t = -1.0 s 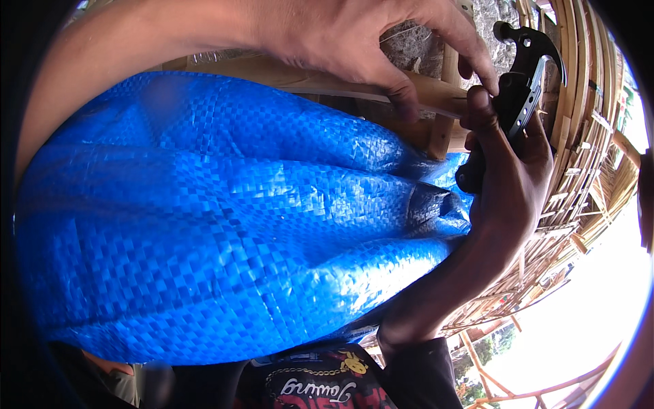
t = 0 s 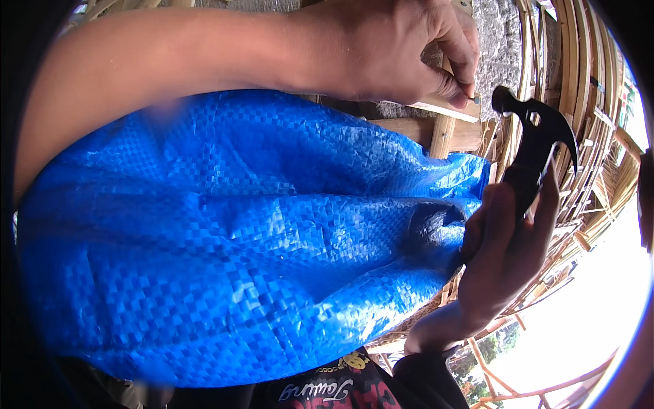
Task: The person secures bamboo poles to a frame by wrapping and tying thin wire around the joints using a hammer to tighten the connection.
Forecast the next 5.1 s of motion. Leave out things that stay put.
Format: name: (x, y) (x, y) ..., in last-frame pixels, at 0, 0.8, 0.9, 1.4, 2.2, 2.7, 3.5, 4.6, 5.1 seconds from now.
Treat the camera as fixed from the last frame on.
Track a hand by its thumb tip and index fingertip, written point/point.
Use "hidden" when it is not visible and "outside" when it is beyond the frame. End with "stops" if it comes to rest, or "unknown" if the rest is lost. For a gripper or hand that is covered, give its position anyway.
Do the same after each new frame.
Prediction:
black multi-tool claw hammer: (531, 158) (527, 163) (599, 240) (600, 224) (519, 164) (581, 200) (522, 122) (515, 163) (496, 154)
small metal nail: (473, 99) (469, 96) (475, 101) (472, 99) (464, 105) (472, 121) (466, 117) hidden hidden
left hand: (461, 102)/(451, 82) (456, 104)/(449, 79) (465, 103)/(456, 81) (460, 96)/(452, 83) (460, 112)/(441, 99) (464, 134)/(440, 112) (447, 126)/(445, 96) (398, 106)/outside (397, 91)/outside
right hand: (511, 183)/(537, 162) (489, 190)/(530, 160) (492, 191)/(527, 158) (522, 242)/(506, 209) (527, 199)/(560, 162) (548, 226)/(574, 193) (467, 117)/(488, 136) (495, 183)/(498, 177) (515, 186)/(506, 181)

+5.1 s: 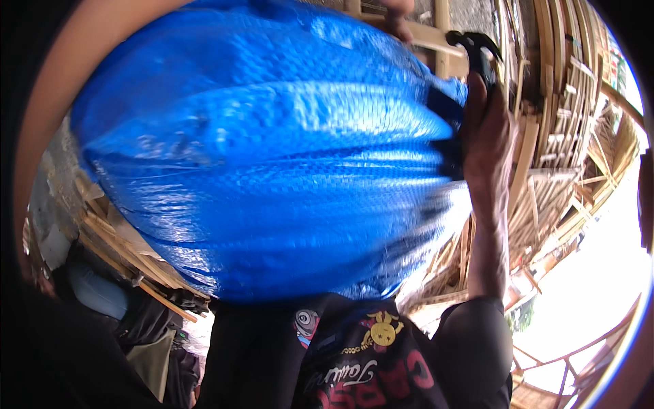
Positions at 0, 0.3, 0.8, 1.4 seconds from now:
black multi-tool claw hammer: (479, 70) (573, 91) (488, 35) (492, 40)
right hand: (498, 85)/(493, 92) (540, 95)/(532, 103) (438, 26)/(454, 55) (455, 28)/(460, 55)

